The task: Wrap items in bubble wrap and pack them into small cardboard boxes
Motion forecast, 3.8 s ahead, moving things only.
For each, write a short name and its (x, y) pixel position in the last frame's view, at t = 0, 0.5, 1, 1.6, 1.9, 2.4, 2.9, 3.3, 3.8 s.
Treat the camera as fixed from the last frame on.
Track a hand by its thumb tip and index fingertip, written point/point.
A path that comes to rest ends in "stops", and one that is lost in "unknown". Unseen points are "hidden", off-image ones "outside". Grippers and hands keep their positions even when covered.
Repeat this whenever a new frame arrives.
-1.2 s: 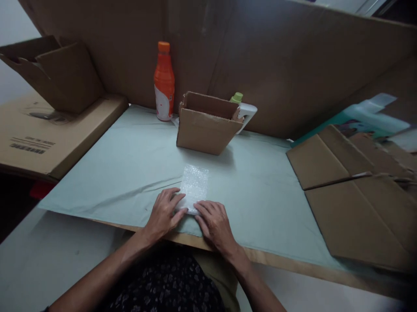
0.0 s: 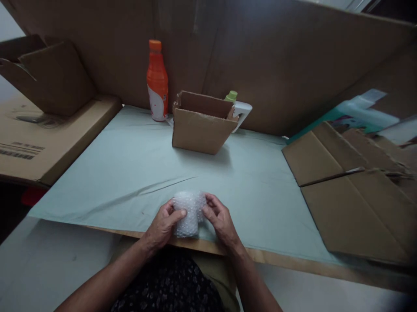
small cardboard box with red packets: (202, 125) (202, 125) (208, 124) (201, 164) (199, 164) (196, 158) (194, 166) (192, 138) (191, 130)
bubble wrap sheet: (188, 213) (200, 194) (223, 200) (199, 183) (186, 173) (178, 175) (189, 174) stops
left hand: (188, 208)/(188, 202) (195, 214)/(194, 187) (196, 121)/(200, 111) (180, 176)/(188, 175) (179, 177)/(186, 177) (179, 177)/(187, 171) (167, 177)/(158, 160) (172, 152)/(163, 146) (167, 151)/(159, 143)
right hand: (200, 207)/(199, 197) (191, 201)/(188, 201) (228, 189)/(221, 189) unknown

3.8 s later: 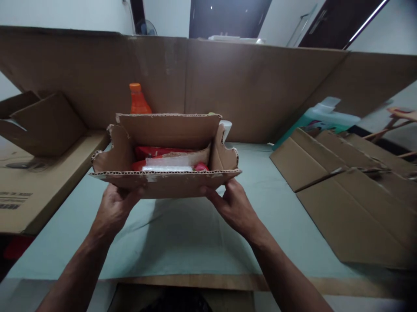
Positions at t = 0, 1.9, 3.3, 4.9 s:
small cardboard box with red packets: (169, 161) (292, 163) (288, 159) (288, 159)
left hand: (149, 185)/(144, 175) (274, 195)/(266, 175) (231, 253)/(230, 226) (40, 117)/(30, 129)
right hand: (206, 187)/(206, 178) (276, 199)/(288, 188) (261, 194)/(263, 188) (154, 230)/(145, 225)

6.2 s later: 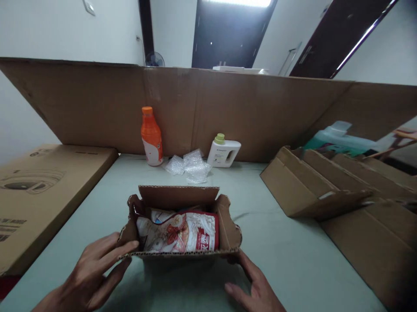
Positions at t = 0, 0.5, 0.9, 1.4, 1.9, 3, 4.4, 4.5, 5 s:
small cardboard box with white and red pouch: (181, 227) (192, 205) (196, 183) (195, 184) (193, 184) (197, 181) stops
bubble wrap sheet: (197, 171) (197, 171) (211, 165) (231, 157) (231, 246) (218, 244) (201, 254) (198, 252) (205, 296)
left hand: (119, 260)/(133, 247) (166, 226)/(166, 223) (173, 204)/(168, 196) (172, 204)/(168, 195) (168, 207)/(166, 194) (171, 212)/(164, 195) (159, 255)/(153, 234) (163, 256)/(159, 246) (187, 230)/(194, 224)
right hand: (227, 281)/(224, 244) (210, 230)/(207, 218) (219, 169)/(216, 171) (239, 159)/(238, 156) (239, 269)/(225, 265) (240, 223)/(238, 209) (243, 251)/(240, 235) (234, 248)/(231, 238) outside

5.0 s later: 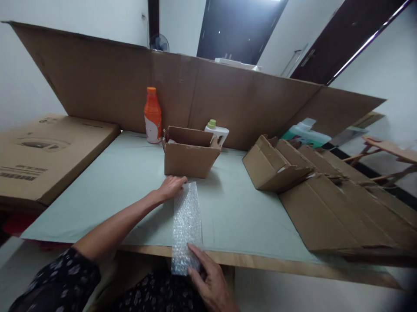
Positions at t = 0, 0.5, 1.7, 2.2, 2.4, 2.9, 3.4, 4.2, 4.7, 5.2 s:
small cardboard box with white and red pouch: (190, 153) (190, 153) (190, 153) (190, 153) (190, 153) (190, 153) (190, 153) (190, 150) (192, 156) (178, 162)
bubble wrap sheet: (187, 227) (186, 220) (188, 210) (187, 215) (188, 219) (183, 226) (207, 213) (189, 155) (183, 161) (176, 169)
left hand: (179, 188)/(185, 185) (166, 269)/(183, 243) (178, 223)/(181, 213) (178, 218)/(180, 208) (179, 228)/(182, 215) (182, 223)/(181, 219) (181, 163)/(182, 147) (177, 157)/(182, 153) (180, 158)/(174, 151) (157, 175)/(149, 167)
right hand: (191, 268)/(186, 247) (191, 259)/(184, 248) (194, 233)/(188, 227) (193, 232)/(189, 222) (195, 229)/(191, 223) (195, 228)/(192, 220) (212, 213)/(210, 212) (195, 153)/(192, 151) (205, 164)/(208, 158) (192, 174)/(196, 163)

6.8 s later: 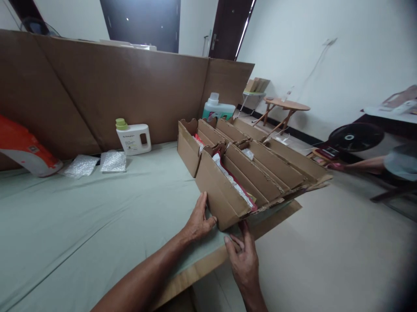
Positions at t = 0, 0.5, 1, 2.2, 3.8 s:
bunch of bubble wrap pieces: hidden hidden hidden (132, 261) (206, 243)
right hand: (227, 234)/(239, 218) (242, 180)/(237, 177) (213, 181)/(223, 188) (236, 141)/(236, 138) (226, 187)/(216, 187)

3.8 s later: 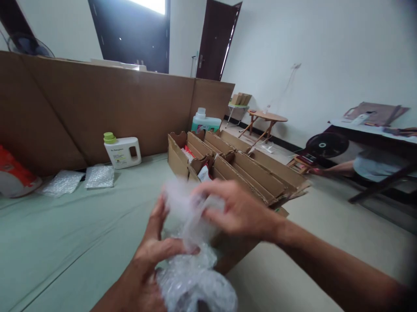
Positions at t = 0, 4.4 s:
bunch of bubble wrap pieces: (192, 264) (114, 269)
left hand: (191, 272)/(187, 253) (105, 290)/(108, 258)
right hand: (211, 203)/(201, 203) (181, 148)/(183, 145)

